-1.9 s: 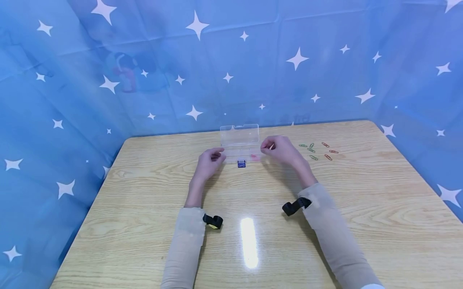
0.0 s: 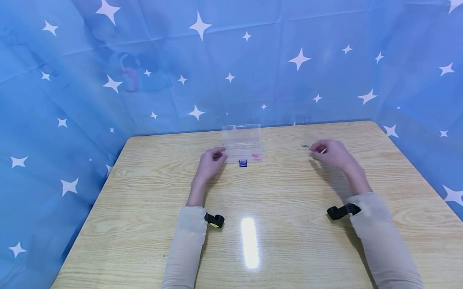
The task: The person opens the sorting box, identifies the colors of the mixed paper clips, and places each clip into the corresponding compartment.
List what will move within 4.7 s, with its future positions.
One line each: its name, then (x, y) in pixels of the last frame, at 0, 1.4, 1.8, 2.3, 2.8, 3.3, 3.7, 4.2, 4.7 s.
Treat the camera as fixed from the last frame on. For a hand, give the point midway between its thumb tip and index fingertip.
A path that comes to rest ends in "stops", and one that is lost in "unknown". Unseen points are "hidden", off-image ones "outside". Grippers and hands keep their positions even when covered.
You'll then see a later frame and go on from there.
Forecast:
green paper clip: (315, 157) (316, 156) (308, 150) (293, 145) (281, 145) (266, 144) (256, 146) (248, 150) (246, 151)
right hand: (316, 152) (323, 157) (316, 151) (302, 146) (289, 145) (275, 145) (264, 147) (257, 151) (254, 152)

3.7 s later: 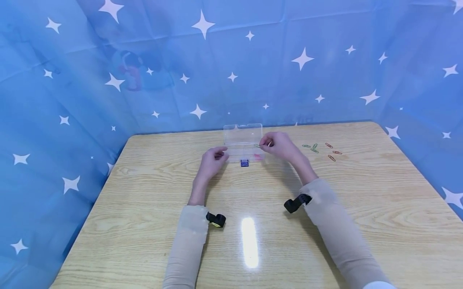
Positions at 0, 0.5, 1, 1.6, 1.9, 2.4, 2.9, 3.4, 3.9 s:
green paper clip: (258, 146) (250, 150) (247, 151) (248, 156) stops
right hand: (266, 147) (259, 151) (256, 151) (259, 151) (265, 151) (275, 151) (288, 148) (302, 147) (315, 147)

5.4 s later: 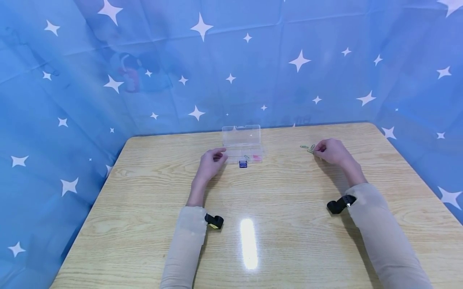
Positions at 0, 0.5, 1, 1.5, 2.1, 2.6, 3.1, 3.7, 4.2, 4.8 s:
green paper clip: (311, 151) (304, 148) (289, 146) (275, 145) (258, 148) (248, 152) (247, 157) (247, 157) hidden hidden
right hand: (321, 153) (312, 149) (299, 148) (285, 147) (268, 149) (258, 152) (256, 152) (261, 151) (273, 148) (291, 143)

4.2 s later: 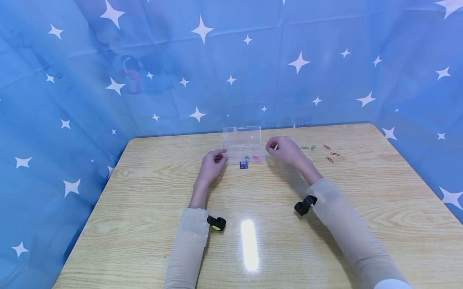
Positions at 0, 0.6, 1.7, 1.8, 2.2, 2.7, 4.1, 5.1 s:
green paper clip: (313, 147) (313, 147) (313, 147) (313, 147) (312, 148) (314, 148) (295, 144) (266, 145)
right hand: (273, 149) (291, 144) (317, 145) (318, 146) (321, 147) (323, 150) (303, 145) (275, 146)

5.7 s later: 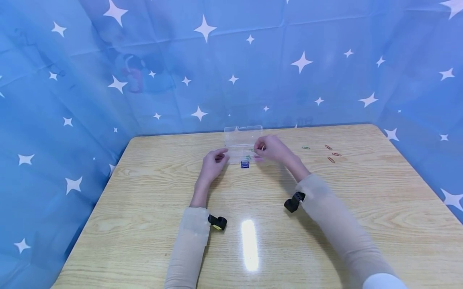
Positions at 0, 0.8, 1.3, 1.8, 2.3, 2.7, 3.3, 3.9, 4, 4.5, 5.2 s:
green paper clip: (306, 148) (306, 148) (306, 148) (306, 148) (306, 148) (306, 148) (306, 148) (305, 148) (305, 148) (304, 150) (295, 146)
right hand: (261, 151) (258, 152) (268, 149) (281, 146) (298, 145) (309, 144) (314, 146) (314, 149) (314, 149) (313, 150) (305, 147)

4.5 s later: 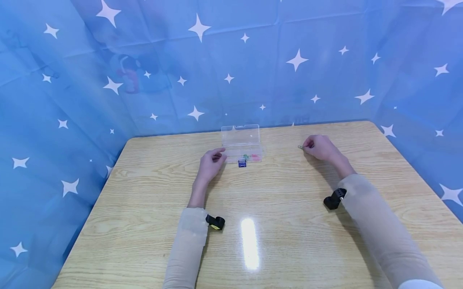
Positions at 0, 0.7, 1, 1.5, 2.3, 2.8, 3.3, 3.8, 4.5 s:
green paper clip: (301, 148) (292, 144) (286, 143) (272, 143) (253, 148) (248, 151) (247, 155) (247, 155) hidden
right hand: (310, 148) (302, 145) (295, 144) (282, 144) (262, 149) (256, 152) (254, 152) (259, 151) (273, 151)

